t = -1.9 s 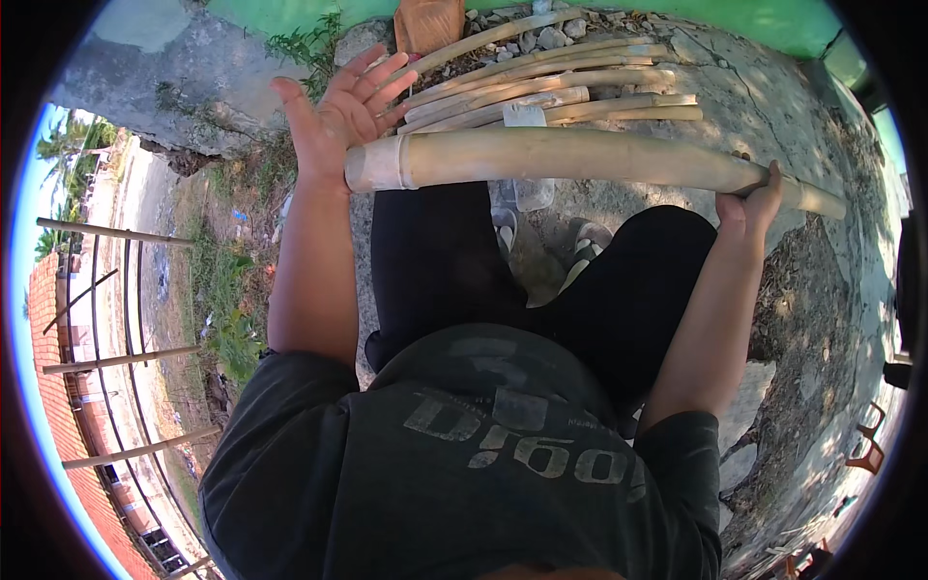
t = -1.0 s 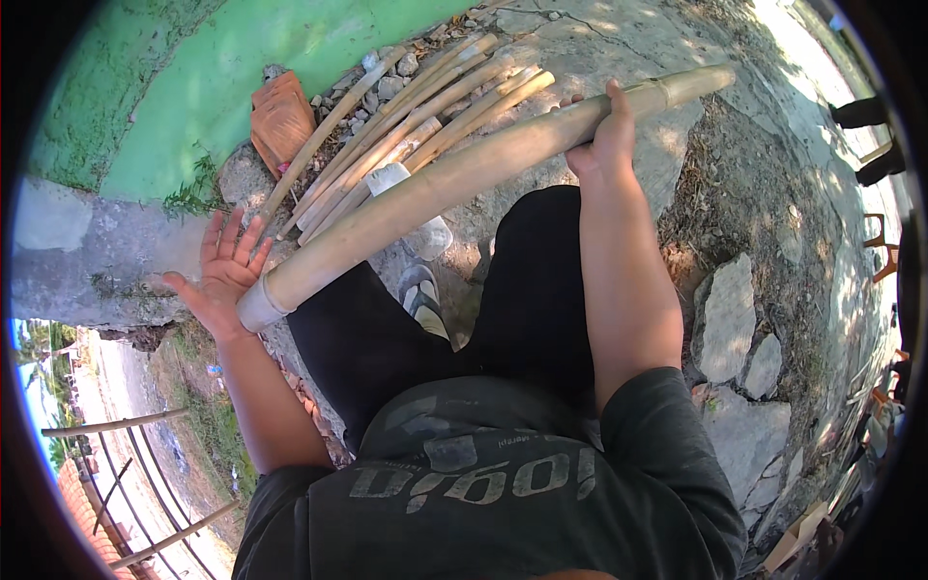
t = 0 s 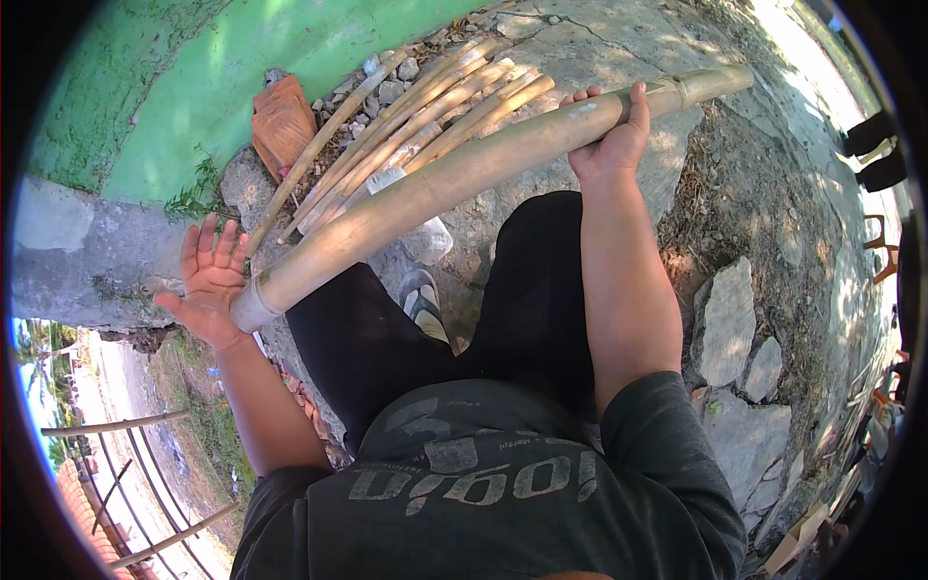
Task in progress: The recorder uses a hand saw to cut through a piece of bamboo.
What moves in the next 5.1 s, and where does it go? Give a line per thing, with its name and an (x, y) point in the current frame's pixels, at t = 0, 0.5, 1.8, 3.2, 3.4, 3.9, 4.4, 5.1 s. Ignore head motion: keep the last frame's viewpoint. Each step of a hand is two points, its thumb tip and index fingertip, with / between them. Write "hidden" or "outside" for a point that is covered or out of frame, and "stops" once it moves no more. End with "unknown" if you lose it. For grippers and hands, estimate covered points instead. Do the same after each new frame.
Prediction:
thick bamboo pole with a whitish end: (486, 162) (482, 164) (490, 162) (444, 185) (444, 185) (449, 184) (451, 183) (507, 159)
left hand: (151, 299)/(194, 221) (138, 328)/(173, 233) (143, 328)/(176, 234) (139, 320)/(180, 228) (142, 316)/(185, 227) (151, 311)/(192, 229) (155, 308)/(195, 228) (175, 289)/(214, 229)

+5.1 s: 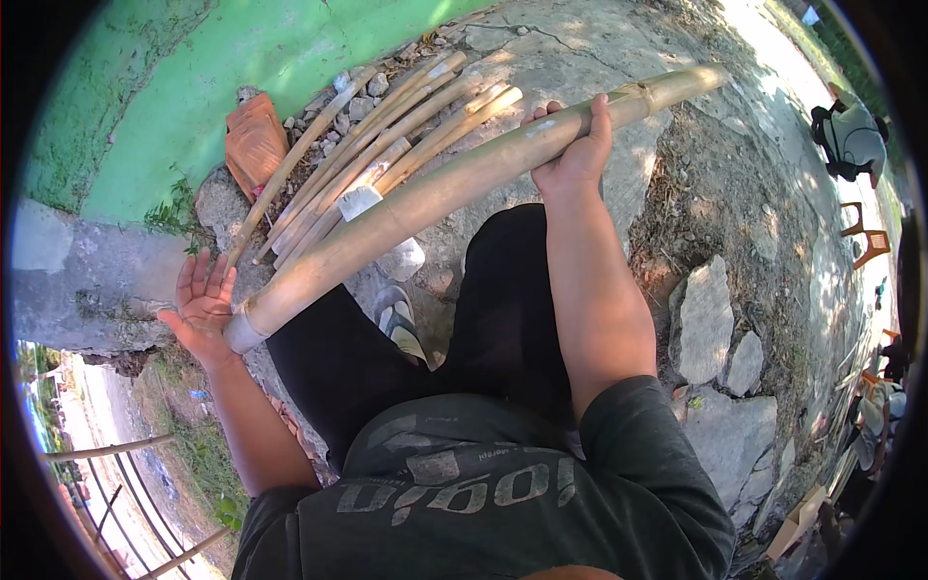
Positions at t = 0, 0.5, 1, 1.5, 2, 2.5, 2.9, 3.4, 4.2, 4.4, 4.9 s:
thick bamboo pole with a whitish end: (471, 175) (505, 165) (503, 162) (508, 116) (416, 101) (353, 141) (338, 162) (343, 119) (293, 159) (303, 166) (309, 153)
left hand: (155, 313)/(190, 253) (282, 312)/(240, 253) (312, 326)/(278, 229) (302, 317)/(301, 250) (252, 285)/(242, 252) (246, 317)/(223, 285) (253, 324)/(230, 296) (244, 292)/(221, 282) (250, 267)/(233, 259) (254, 246)/(245, 241) (261, 212)/(245, 204)
right hand: (605, 95)/(564, 102) (627, 96)/(598, 87) (633, 96)/(596, 82) (585, 63)/(549, 47) (351, 123)/(357, 86) (260, 230)/(265, 156) (257, 266)/(249, 190) (299, 134)/(315, 102) (402, 132)/(414, 122) (404, 145)/(416, 132) (399, 147)/(417, 139)

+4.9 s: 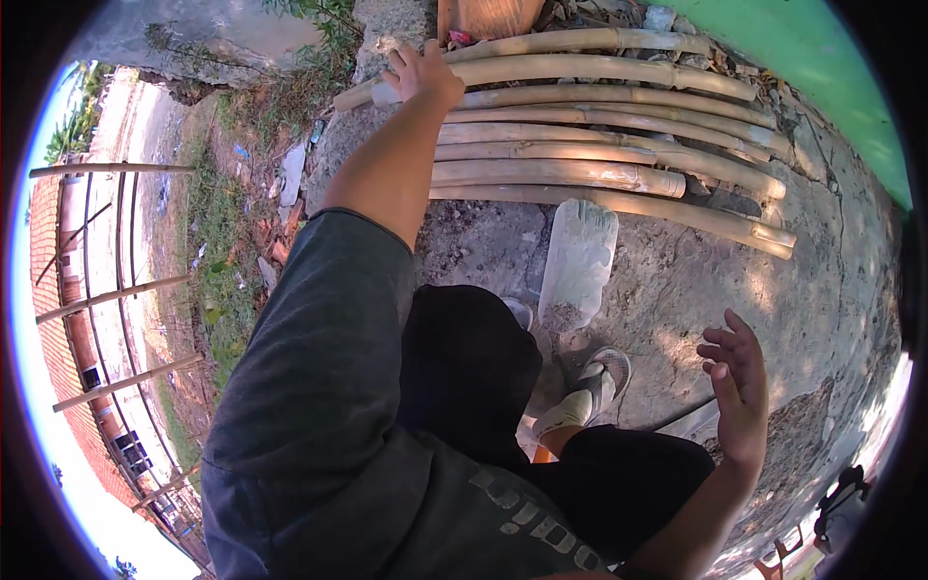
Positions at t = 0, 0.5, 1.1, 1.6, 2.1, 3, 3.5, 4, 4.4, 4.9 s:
thick bamboo pole with a whitish end: (573, 67) (378, 323) stops
short thin bamboo piece: (539, 149) (539, 149) (550, 150) (550, 151) (548, 157) (539, 118) (607, 225) (674, 254) (641, 245) (639, 279)
hand saw with a yellow handle: (693, 423) (693, 423) (693, 423) (693, 423) (693, 423) (693, 423) (693, 423) (693, 423) (722, 399) (732, 426)
left hand: (450, 75)/(434, 48) (414, 125)/(396, 117) (473, 154)/(472, 137) (476, 166)/(469, 147) (471, 175)/(466, 150) (468, 161)/(451, 122) (502, 188)/(486, 133) (542, 216)/(531, 170) (523, 204)/(510, 156) (559, 239)/(564, 204)
right hand: (720, 358)/(728, 312) (721, 352)/(728, 306) (715, 346)/(721, 303) (713, 350)/(722, 305) (709, 351)/(720, 304) (706, 386)/(727, 328) (819, 512)/(844, 471) (619, 452)/(628, 450) (610, 451)/(620, 448) (658, 498)/(664, 494)

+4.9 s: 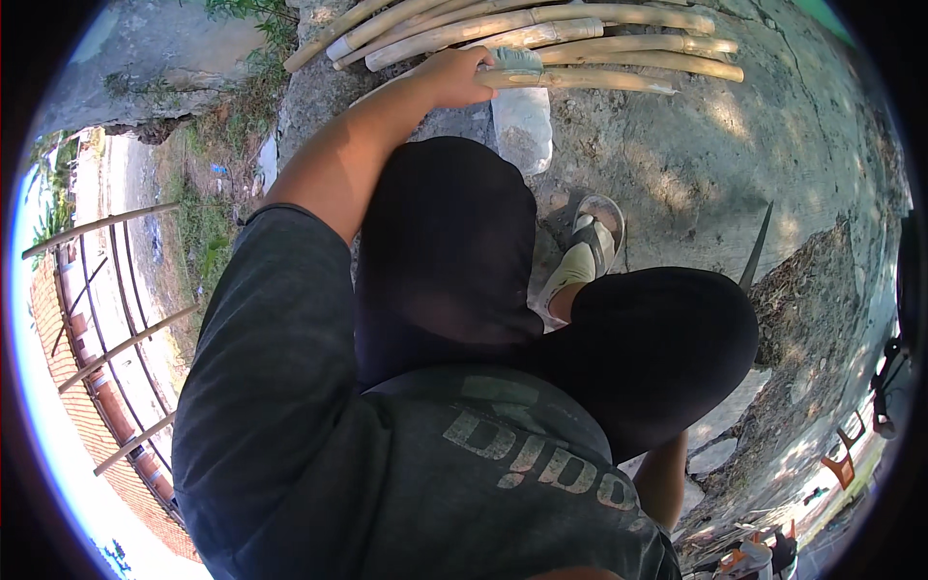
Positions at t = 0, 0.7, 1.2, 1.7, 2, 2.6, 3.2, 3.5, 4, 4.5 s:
short thin bamboo piece: (566, 78) (540, 76) (539, 75) (555, 64) (555, 64) (555, 63) (557, 63) (558, 63) (524, 37) (559, 51)
hand saw with a yellow handle: (754, 257) (759, 129) (583, 128) (560, 134) (555, 139) (549, 138) (559, 135) (553, 140) (578, 101) (538, 105)
left hand: (491, 88)/(487, 62) (447, 115)/(439, 97) (438, 112)/(431, 101) (460, 106)/(451, 97) (461, 106)/(453, 92) (455, 106)/(450, 99) (459, 105)/(454, 96) (457, 105)/(454, 94) (445, 64)/(436, 47) (469, 80)/(461, 67)
right hand: (705, 366)/(710, 362) (797, 294)/(773, 281) (647, 227)/(629, 253) (630, 229)/(615, 252) (628, 229)/(612, 254) (621, 229)/(603, 247) (633, 232)/(614, 255) (629, 236)/(611, 256) (658, 223)/(622, 249) (605, 198)/(589, 228)

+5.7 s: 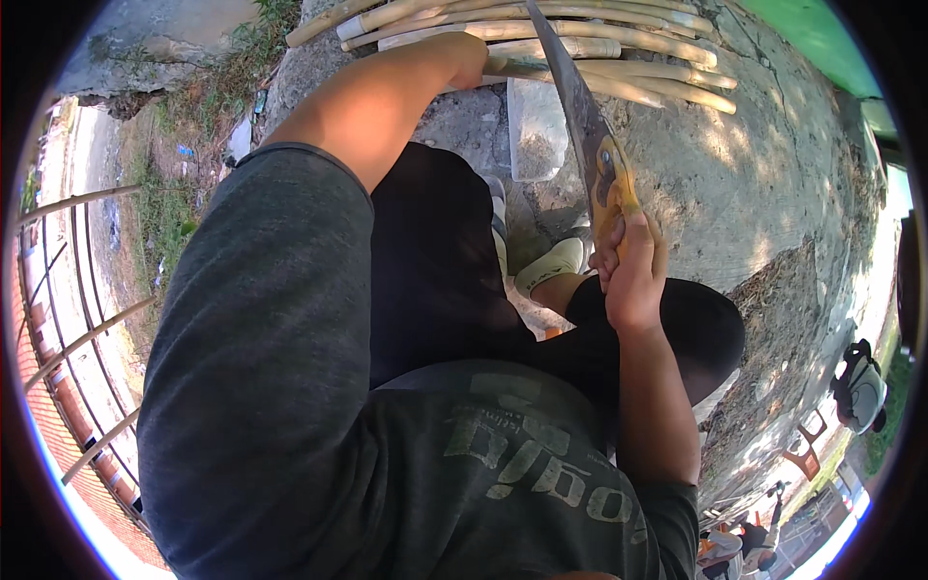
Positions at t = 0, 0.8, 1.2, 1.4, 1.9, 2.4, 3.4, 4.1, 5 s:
short thin bamboo piece: (558, 75) (566, 93) (555, 43) (553, 7) (570, 41) (563, 97) (559, 98) stops
hand saw with a yellow handle: (587, 123) (615, 134) (694, 145) (742, 161) (744, 206) (658, 190) (580, 161) (577, 132) (595, 191)
left hand: (466, 71)/(468, 62) (480, 106)/(474, 91) (473, 60)/(464, 43) (497, 48)/(473, 30) (473, 71)/(459, 48) (474, 108)/(470, 101) (474, 121)/(476, 109) stops
right hand: (640, 204)/(617, 240) (658, 223)/(636, 247) (736, 252)/(701, 264) (767, 294)/(728, 296) (755, 330)/(717, 331) (685, 283)/(656, 298) (630, 240)/(611, 271) (619, 197)/(604, 231) (645, 281)/(621, 310)

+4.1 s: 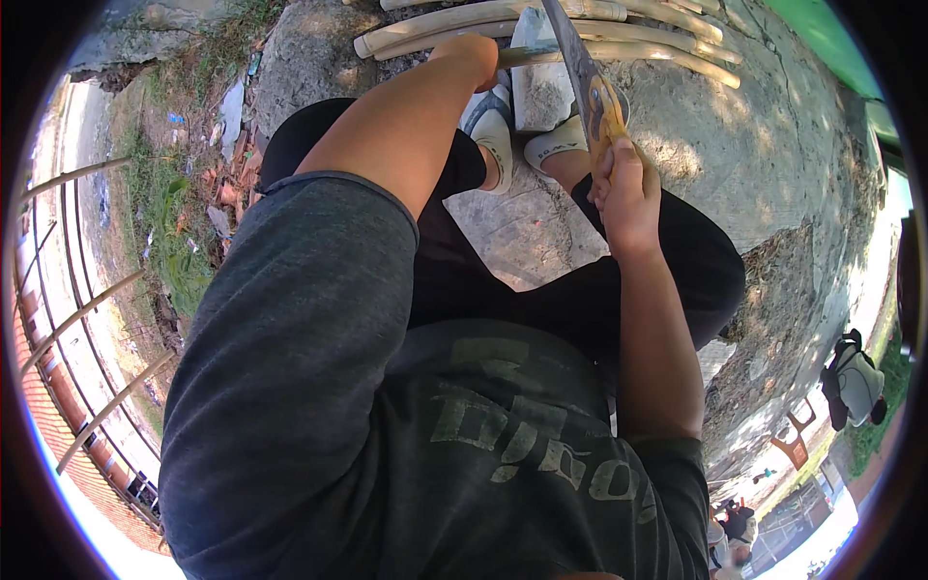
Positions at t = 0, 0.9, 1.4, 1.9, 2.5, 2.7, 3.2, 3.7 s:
short thin bamboo piece: (558, 52) (557, 51) (550, 53) (548, 55) (546, 55) (557, 53) (554, 55) (564, 78)
hand saw with a yellow handle: (584, 72) (602, 130) (604, 139) (603, 141) (598, 136) (575, 55) (575, 55) (589, 84)
right hand: (627, 138)/(610, 173) (654, 224)/(629, 255) (656, 234)/(628, 266) (647, 227)/(622, 259) (647, 226)/(617, 251) (602, 117)/(594, 150) (612, 102)/(599, 134) (623, 145)/(609, 174)

